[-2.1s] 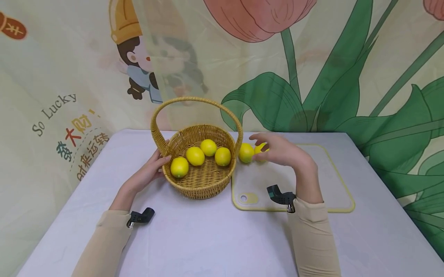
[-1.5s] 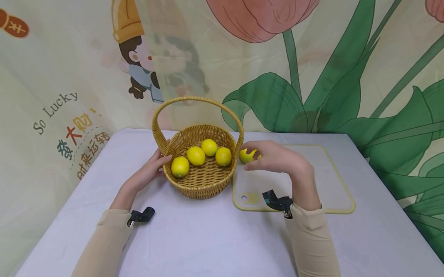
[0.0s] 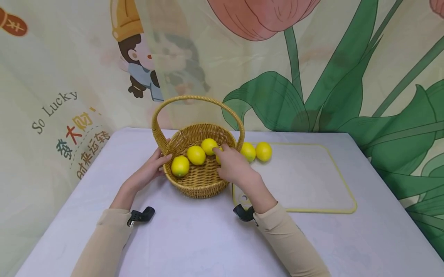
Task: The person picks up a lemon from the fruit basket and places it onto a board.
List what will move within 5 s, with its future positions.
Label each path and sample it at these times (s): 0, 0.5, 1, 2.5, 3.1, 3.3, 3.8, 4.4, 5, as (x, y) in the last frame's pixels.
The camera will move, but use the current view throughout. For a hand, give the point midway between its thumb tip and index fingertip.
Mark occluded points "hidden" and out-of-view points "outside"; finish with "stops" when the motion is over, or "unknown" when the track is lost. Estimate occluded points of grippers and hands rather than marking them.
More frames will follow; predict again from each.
yellow lemon: (220, 156) hidden hidden (210, 169) (210, 167) (211, 167) (215, 164) (221, 160) (230, 153)
right hand: (214, 159) (212, 159) (213, 159) (204, 169) (205, 168) (206, 168) (210, 165) (215, 162) (224, 157)

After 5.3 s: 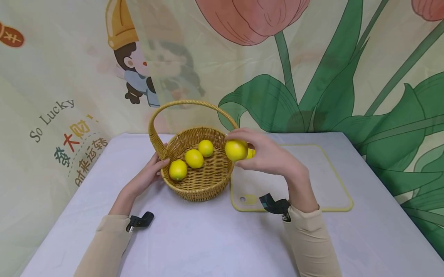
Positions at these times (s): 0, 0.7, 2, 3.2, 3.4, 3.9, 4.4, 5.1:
yellow lemon: (237, 150) (256, 141) (275, 146) (276, 153) stops
right hand: (230, 153) (251, 142) (271, 146) (274, 154) (274, 154) stops

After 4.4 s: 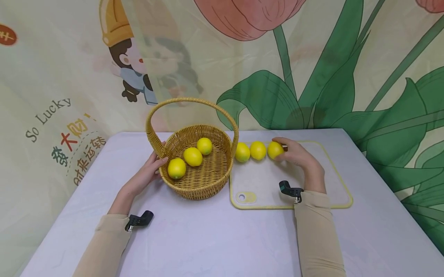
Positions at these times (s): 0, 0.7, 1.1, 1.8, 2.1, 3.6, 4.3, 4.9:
right hand: (274, 150) (275, 148) (277, 141) (266, 141) (256, 146) (210, 162) (198, 171) (185, 173)

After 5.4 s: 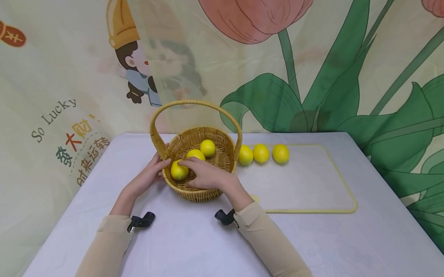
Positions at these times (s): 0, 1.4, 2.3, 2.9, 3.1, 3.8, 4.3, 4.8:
yellow lemon: (179, 171) (183, 180) (184, 181) (185, 183) (185, 182) (189, 176) (194, 175) (210, 175)
right hand: (181, 174) (180, 180) (183, 182) (180, 183) (182, 182) (185, 177) (189, 177) (204, 177)

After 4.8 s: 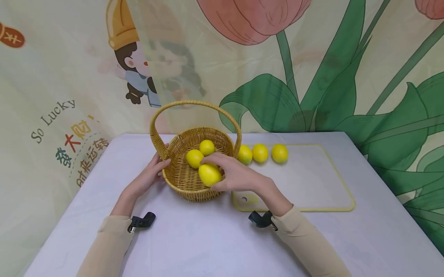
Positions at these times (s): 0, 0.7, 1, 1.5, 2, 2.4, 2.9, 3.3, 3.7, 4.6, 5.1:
yellow lemon: (210, 175) (233, 171) (245, 166) (265, 152) (282, 145) (292, 144) (295, 146) (297, 148) (297, 152) stops
right hand: (204, 176) (228, 173) (240, 167) (261, 153) (277, 145) (288, 142) (293, 144) (294, 146) (293, 150) (292, 150) (295, 147)

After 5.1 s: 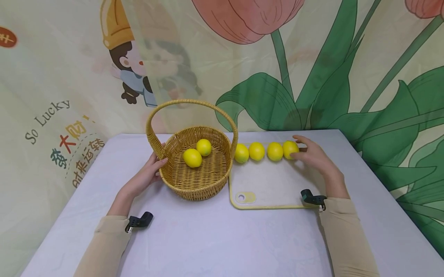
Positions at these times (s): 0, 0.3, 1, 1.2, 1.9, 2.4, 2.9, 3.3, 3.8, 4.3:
right hand: (290, 145) (293, 142) (281, 139) (275, 141) (245, 155) (224, 166) (204, 172) (197, 169) (191, 164) (189, 161)

